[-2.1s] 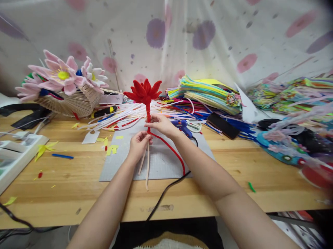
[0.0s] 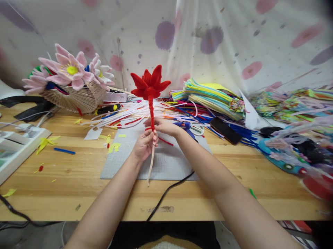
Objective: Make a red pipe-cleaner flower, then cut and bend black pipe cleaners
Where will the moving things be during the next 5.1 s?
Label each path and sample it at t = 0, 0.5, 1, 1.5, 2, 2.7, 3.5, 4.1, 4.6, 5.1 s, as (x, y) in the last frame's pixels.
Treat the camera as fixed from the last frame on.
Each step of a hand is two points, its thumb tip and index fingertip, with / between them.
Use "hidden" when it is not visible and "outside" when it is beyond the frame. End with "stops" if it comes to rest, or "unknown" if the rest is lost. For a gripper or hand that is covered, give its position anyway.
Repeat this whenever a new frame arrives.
red pipe-cleaner flower: (150, 93) (129, 96) (128, 121) (129, 150) (132, 148) (112, 124) (102, 125) (98, 125) (93, 128) (94, 130)
left hand: (156, 133)/(155, 134) (155, 131)/(155, 131) (150, 134)/(141, 144) (159, 134)/(160, 129) (157, 122)/(158, 122) (150, 127)/(153, 129) (142, 132)/(145, 133) (139, 128)/(143, 128) (134, 124)/(137, 123) (132, 120)/(136, 119)
right hand: (148, 128)/(148, 126) (149, 124)/(148, 123) (153, 131)/(153, 132) (156, 129)/(156, 126) (159, 135)/(159, 128) (157, 128)/(156, 135) (153, 115)/(155, 120) (151, 112)/(155, 118) (145, 136)/(148, 144) (145, 133)/(147, 142)

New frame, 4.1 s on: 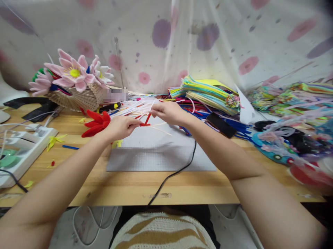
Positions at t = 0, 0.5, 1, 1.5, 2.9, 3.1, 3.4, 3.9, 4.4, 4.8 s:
red pipe-cleaner flower: (102, 124) (98, 127) (99, 129) (102, 127) (102, 132) (97, 131) (102, 125) (92, 132) (102, 137) (97, 125)
left hand: (139, 126)/(142, 125) (134, 122)/(137, 121) (132, 119)/(136, 117) (135, 125)/(140, 124) (132, 122)/(137, 120) (130, 122)/(134, 120) (134, 128)/(140, 128) (127, 121)/(131, 119) (128, 119)/(132, 118) (129, 128)/(135, 128)
right hand: (149, 111)/(153, 116) (144, 133)/(148, 140) (145, 130)/(147, 138) (148, 119)/(150, 125) (147, 131)/(149, 138) (147, 132)/(147, 139) (150, 115)/(154, 121) (145, 122)/(148, 129) (145, 127)/(147, 135) (146, 114)/(149, 119)

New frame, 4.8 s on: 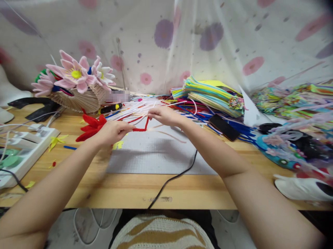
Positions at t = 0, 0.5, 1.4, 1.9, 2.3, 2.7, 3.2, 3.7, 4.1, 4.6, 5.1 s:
red pipe-cleaner flower: (97, 127) (92, 135) (89, 135) (105, 150) (101, 139) (102, 141) (112, 151) (113, 151) (112, 150) (113, 152) (103, 132)
left hand: (130, 130)/(136, 130) (125, 125)/(128, 123) (125, 129)/(128, 128) (137, 128)/(139, 132) (149, 128)/(143, 131) (149, 128)/(148, 126) (148, 120)/(144, 123) (148, 123)/(146, 122) (149, 126)/(150, 126) (148, 124)/(148, 124) (150, 126)/(149, 128)
right hand: (147, 116)/(150, 120) (142, 131)/(144, 136) (144, 125)/(146, 130) (143, 115)/(146, 120) (146, 117)/(149, 123) (147, 126)/(152, 131) (146, 131)/(148, 127) (144, 132)/(145, 129) (150, 121)/(152, 125) (143, 130)/(142, 131) (152, 117)/(153, 120)

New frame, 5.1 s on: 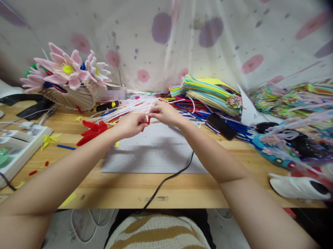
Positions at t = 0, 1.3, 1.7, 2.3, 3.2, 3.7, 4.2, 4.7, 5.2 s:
red pipe-cleaner flower: (97, 131) (102, 152) (103, 121) (88, 132) (94, 141) (86, 141) (102, 155) (103, 156) (90, 139)
left hand: (146, 125)/(146, 127) (140, 121)/(139, 124) (144, 128)/(145, 130) (141, 122)/(143, 123) (138, 121)/(141, 120) (139, 126)/(142, 127) (143, 128)/(143, 130) (144, 128)/(143, 131) (143, 131)/(143, 135)
right hand: (148, 116)/(149, 119) (142, 128)/(142, 133) (148, 124)/(148, 127) (146, 123)/(148, 130) (144, 121)/(146, 129) (148, 119)/(149, 128) (146, 128)/(145, 125) (144, 125)/(145, 126) (147, 131)/(149, 131)

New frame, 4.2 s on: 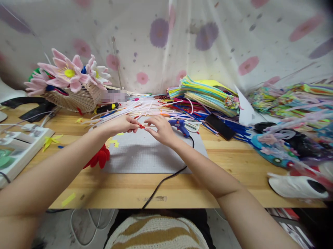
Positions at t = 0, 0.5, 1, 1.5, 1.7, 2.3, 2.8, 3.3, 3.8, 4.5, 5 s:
red pipe-cleaner flower: (101, 155) (103, 156) (90, 139) (89, 142) (94, 147) (104, 158) (107, 162) stops
white-handled scissors: (191, 125) (191, 125) (191, 125) (191, 125) (191, 125) (191, 125) (191, 125) (193, 126) (193, 126) (197, 132) (201, 133)
left hand: (141, 129)/(141, 130) (142, 129)/(141, 132) (142, 132)/(142, 135) (141, 133)/(141, 136) (142, 132)/(144, 133) (146, 130)/(145, 129) (149, 133)/(147, 133) (143, 125)/(142, 125) (144, 125)/(142, 126) stops
right hand: (144, 128)/(144, 125) (143, 126)/(143, 127) (145, 132)/(148, 132) (142, 130)/(147, 133) (142, 128)/(146, 131) (178, 132)/(178, 137) (174, 128)/(178, 127) (191, 129)/(189, 124) (193, 129)/(192, 124) (201, 136)/(199, 133) (160, 130)/(164, 133)

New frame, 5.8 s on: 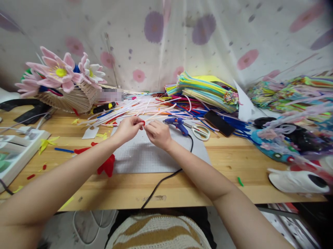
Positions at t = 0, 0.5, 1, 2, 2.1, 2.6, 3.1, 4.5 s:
blue hot glue gun: (177, 123) (177, 123) (177, 123) (177, 123) (177, 123) (177, 123) (177, 123) (185, 121)
left hand: (143, 124)/(144, 126) (144, 123)/(144, 126) (145, 124)/(145, 127) (149, 128)/(150, 130) (149, 128)/(150, 131) (147, 129)/(149, 129) (146, 123)/(147, 125) (141, 124)/(142, 123)
right hand: (146, 129)/(145, 132) (146, 128)/(145, 130) (149, 130)/(148, 132) (147, 120)/(149, 125) (144, 125)/(146, 131) (144, 124)/(145, 125) (150, 128)/(149, 131) (178, 127)/(179, 127)

